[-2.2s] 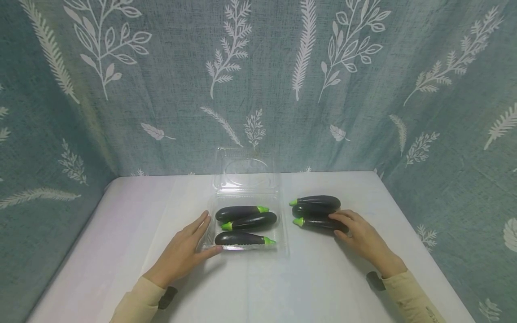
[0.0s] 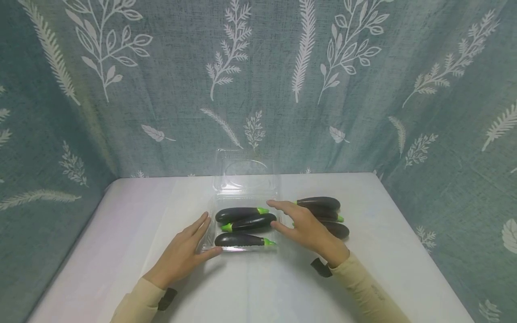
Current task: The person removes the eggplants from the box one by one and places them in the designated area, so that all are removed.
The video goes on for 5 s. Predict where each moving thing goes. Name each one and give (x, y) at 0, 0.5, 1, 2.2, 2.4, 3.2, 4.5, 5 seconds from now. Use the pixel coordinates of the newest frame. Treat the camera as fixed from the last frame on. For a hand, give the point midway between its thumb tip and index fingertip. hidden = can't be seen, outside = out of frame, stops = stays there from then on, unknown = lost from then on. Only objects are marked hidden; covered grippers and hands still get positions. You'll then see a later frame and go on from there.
dark purple eggplant: (243, 240) (243, 240) (242, 239) (242, 239) (242, 238) (243, 226) (282, 203) (308, 207)
right hand: (263, 214) (243, 229) (233, 234) (230, 237) (230, 236) (235, 224) (277, 207) (300, 211)

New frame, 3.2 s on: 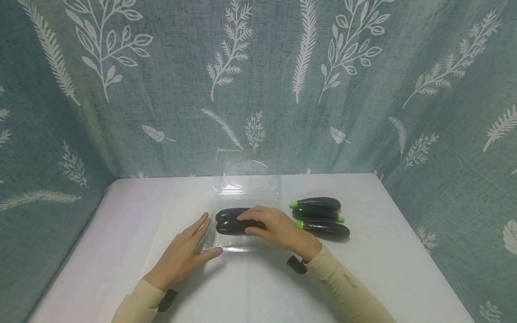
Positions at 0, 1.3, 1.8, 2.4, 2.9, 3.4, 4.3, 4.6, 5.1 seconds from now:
dark purple eggplant: (244, 227) (283, 204) (309, 207) (322, 225) (323, 232) (324, 236) (325, 238) (326, 246) (326, 246)
right hand: (235, 224) (278, 208) (301, 212) (312, 227) (311, 233) (312, 236) (314, 232) (314, 225) (300, 214)

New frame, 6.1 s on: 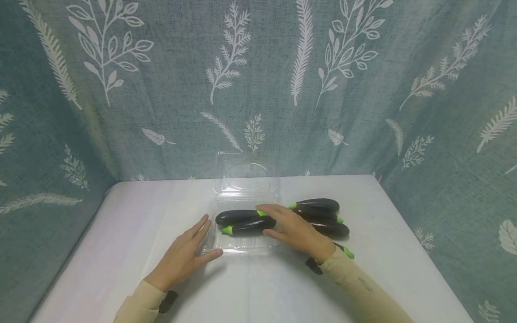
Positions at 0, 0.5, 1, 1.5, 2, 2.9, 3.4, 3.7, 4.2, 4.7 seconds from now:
dark purple eggplant: (250, 226) (250, 226) (251, 226) (250, 227) (249, 226) (267, 210) (293, 212) (308, 215) (317, 237) (324, 251)
right hand: (254, 220) (248, 221) (248, 223) (249, 223) (248, 222) (271, 211) (297, 214) (312, 219) (318, 240) (325, 253)

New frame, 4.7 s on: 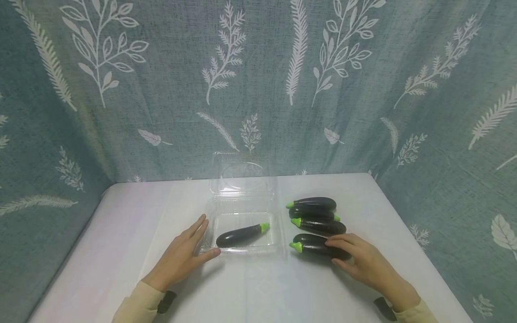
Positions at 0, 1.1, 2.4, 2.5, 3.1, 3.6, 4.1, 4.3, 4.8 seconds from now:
right hand: (322, 251) (324, 251) (269, 219) (262, 219) (236, 225) (235, 234) (235, 233) (234, 231) (235, 224)

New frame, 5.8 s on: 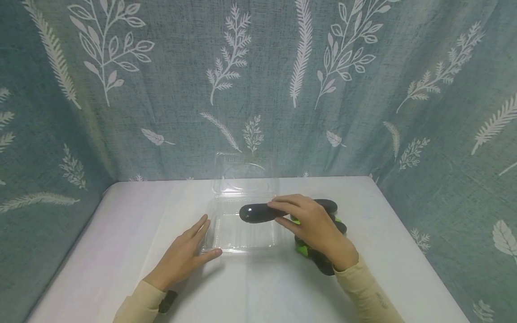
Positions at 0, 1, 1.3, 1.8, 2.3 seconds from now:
dark purple eggplant: (267, 212) (320, 221) (329, 233) (330, 251) hidden
right hand: (266, 212) (317, 225) (325, 234) (326, 253) unknown

